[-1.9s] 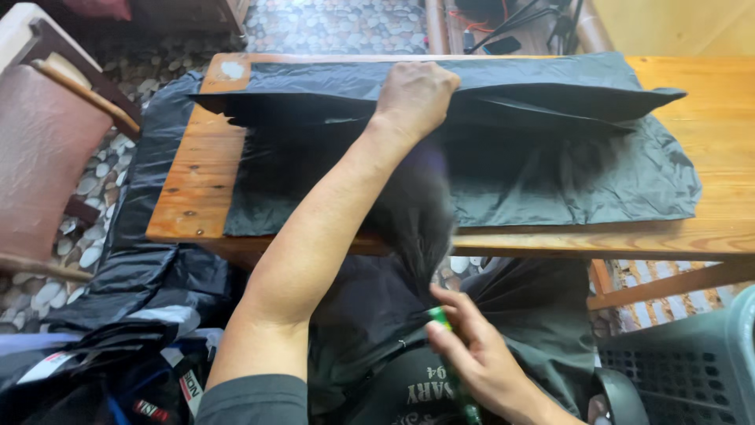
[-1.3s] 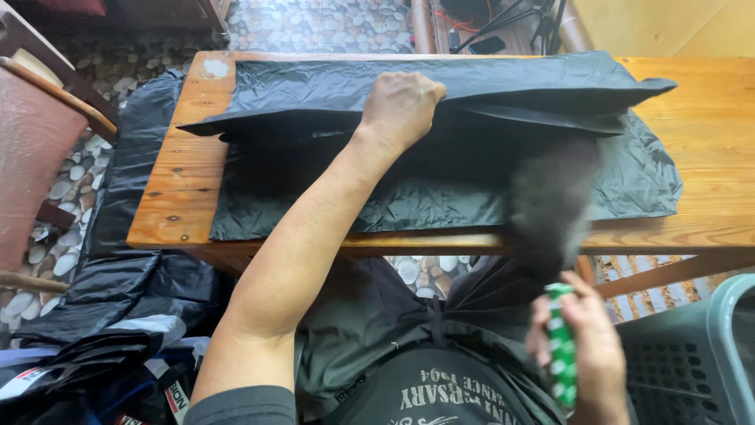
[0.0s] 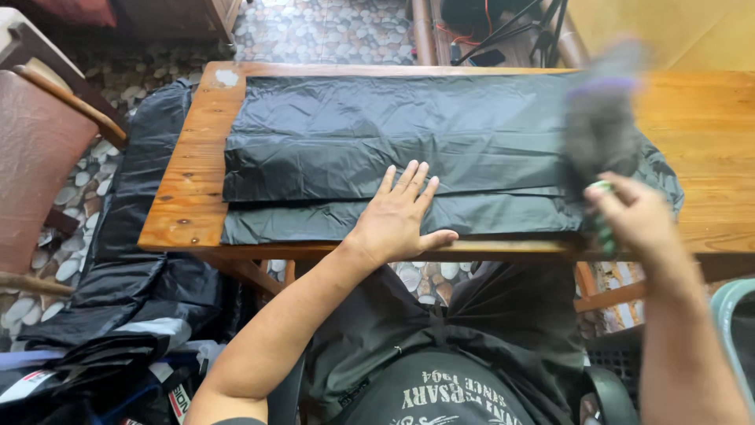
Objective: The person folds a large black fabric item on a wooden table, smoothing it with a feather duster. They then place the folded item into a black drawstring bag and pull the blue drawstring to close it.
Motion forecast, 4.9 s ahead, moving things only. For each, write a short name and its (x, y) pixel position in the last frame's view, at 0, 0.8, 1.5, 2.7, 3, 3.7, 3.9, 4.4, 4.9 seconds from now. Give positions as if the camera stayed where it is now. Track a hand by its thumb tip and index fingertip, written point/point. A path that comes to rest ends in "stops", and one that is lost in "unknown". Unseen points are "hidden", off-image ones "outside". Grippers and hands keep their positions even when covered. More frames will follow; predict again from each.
large black fabric: (442, 153) (444, 150) (451, 148) (457, 142) (474, 137) (454, 159) (457, 153) (451, 148) (443, 151)
feather duster with green handle: (604, 142) (675, 77) (675, 77) (675, 77) (675, 77) (675, 77) (675, 77) (675, 77) (701, 115)
left hand: (454, 239)/(434, 180) (408, 212)/(434, 185) (345, 227)/(376, 162) (249, 129)/(319, 101) (294, 59)/(286, 54) (347, 83)/(343, 46) (352, 118)/(336, 93) (354, 164)/(340, 117) (382, 222)/(372, 175)
right hand: (590, 194)/(597, 182) (647, 147)/(681, 112) (575, 194)/(531, 165) unknown

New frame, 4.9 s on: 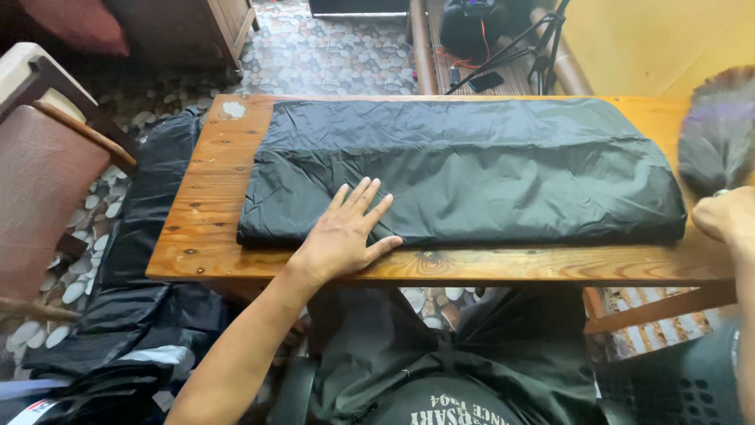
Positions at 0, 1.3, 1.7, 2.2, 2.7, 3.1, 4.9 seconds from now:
large black fabric: (460, 175) (476, 167) (471, 174) (474, 171) (471, 176) (483, 175) (441, 66)
feather duster with green handle: (720, 142) (419, 210) (691, 189) (751, 155) (752, 112) (711, 84) (711, 84)
left hand: (399, 242)/(389, 196) (295, 213)/(272, 188) (296, 213)/(273, 189) (284, 182)/(264, 175) (296, 135)/(269, 167) (311, 135)/(270, 154) (261, 90)/(240, 58)
right hand: (709, 207)/(723, 218) (459, 305)/(450, 259) (663, 246)/(667, 222) (748, 222)/outside (719, 146)/(724, 177) (632, 136)/(664, 161) (696, 132)/(677, 129)

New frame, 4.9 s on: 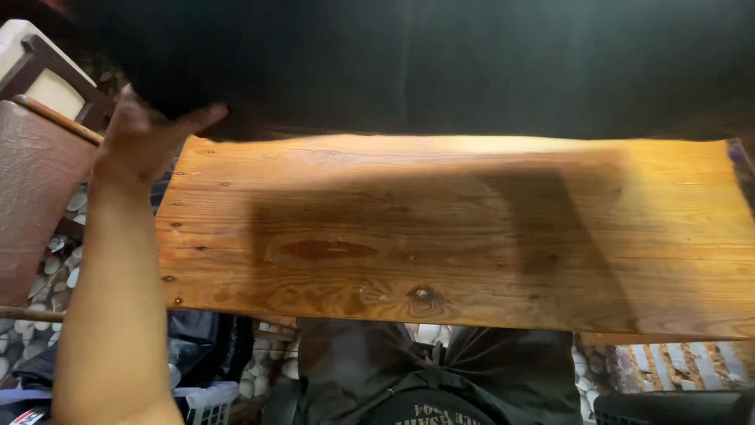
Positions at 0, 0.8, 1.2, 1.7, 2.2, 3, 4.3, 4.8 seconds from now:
large black fabric: (436, 71) (467, 225) (459, 222) (450, 207) (456, 195) (469, 195) (447, 206) (443, 207)
left hand: (223, 115)/(199, 75) (259, 238)/(269, 225) (260, 242)/(270, 221) (247, 237)/(255, 217) (254, 177)/(237, 176) (419, 154)/(396, 150) (455, 165)/(435, 152) (451, 158)/(435, 150)
right hand: (718, 143)/(697, 137) (585, 329)/(575, 220) (560, 328)/(538, 247) (610, 256)/(556, 235) (541, 173)/(569, 153) (516, 160)/(542, 159) (585, 153)/(604, 159) (620, 155)/(629, 161)

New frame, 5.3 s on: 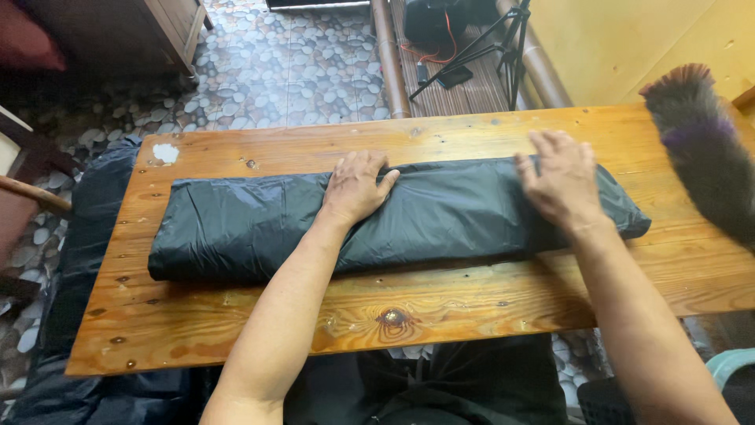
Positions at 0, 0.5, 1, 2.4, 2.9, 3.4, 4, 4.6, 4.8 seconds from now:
large black fabric: (401, 220) (408, 215) (414, 214) (403, 210) (407, 213) (406, 210) (405, 209) (411, 205) (417, 205)
feather duster with green handle: (710, 159) (710, 159) (710, 159) (710, 159) (694, 155) (659, 169) (413, 321) (433, 344) (292, 338)
left hand: (397, 175)/(384, 171) (376, 177)/(363, 167) (262, 206)/(245, 181) (254, 203)/(243, 178) (257, 205)/(247, 180) (257, 206)/(248, 181) (255, 201)/(245, 175) (222, 175)/(226, 166) (212, 168)/(223, 162)
right hand: (520, 158)/(528, 140) (438, 202)/(445, 173) (443, 197)/(445, 171) (549, 171)/(547, 152) (699, 202)/(713, 202) (650, 150)/(651, 121) (519, 330)/(504, 278) (494, 338)/(498, 284) (419, 365)/(417, 342)

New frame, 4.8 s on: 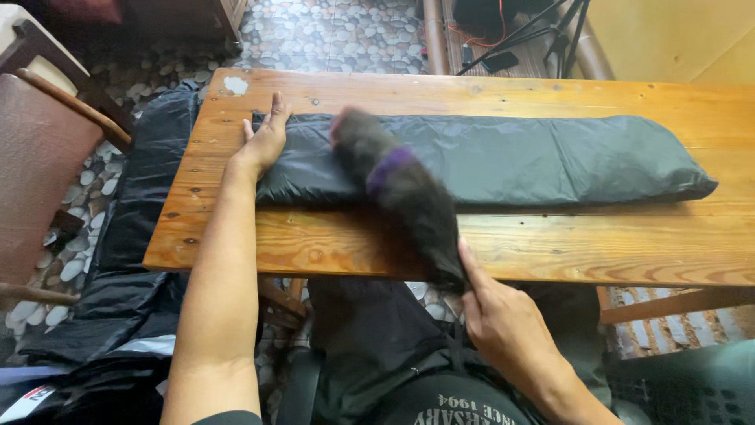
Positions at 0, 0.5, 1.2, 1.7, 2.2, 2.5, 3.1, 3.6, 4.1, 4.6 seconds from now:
feather duster with green handle: (407, 203) (504, 179) (486, 187) (590, 146) (741, 127) outside outside outside outside hidden
left hand: (285, 99)/(288, 102) (293, 106)/(295, 104) (290, 106)/(292, 103) (294, 110)/(292, 102) (295, 112)/(290, 106) (294, 115)/(290, 107) (310, 132)/(297, 114) (295, 132)/(291, 114) stops
right hand: (470, 302)/(468, 283) (546, 268)/(542, 220) (528, 274)/(526, 223) (619, 216)/(615, 175) (745, 199)/outside (662, 136)/(671, 106) (584, 149)/(590, 128) (601, 152)/(594, 128) (498, 130)/(504, 112) (391, 165)/(398, 140)

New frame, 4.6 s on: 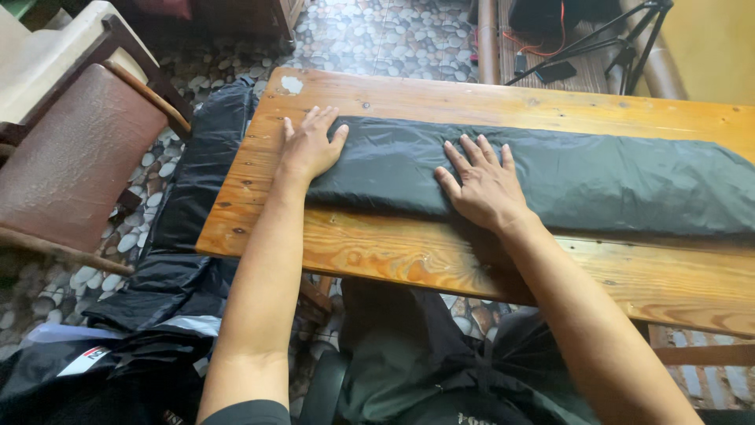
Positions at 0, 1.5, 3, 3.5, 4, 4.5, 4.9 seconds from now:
large black fabric: (531, 183) (517, 170) (511, 175) (522, 175) (525, 174) (531, 176) (541, 175)
left hand: (345, 126)/(337, 110) (354, 149)/(343, 128) (327, 153)/(304, 156) (341, 171)/(304, 150) (356, 182)/(336, 149) (367, 195)/(368, 144) (370, 195)/(384, 158)
right hand: (437, 171)/(446, 146) (360, 157)/(370, 131) (351, 160)/(360, 136) (355, 158)/(365, 134) (361, 157)/(367, 133) (400, 117)/(393, 118) (410, 126)/(417, 103)

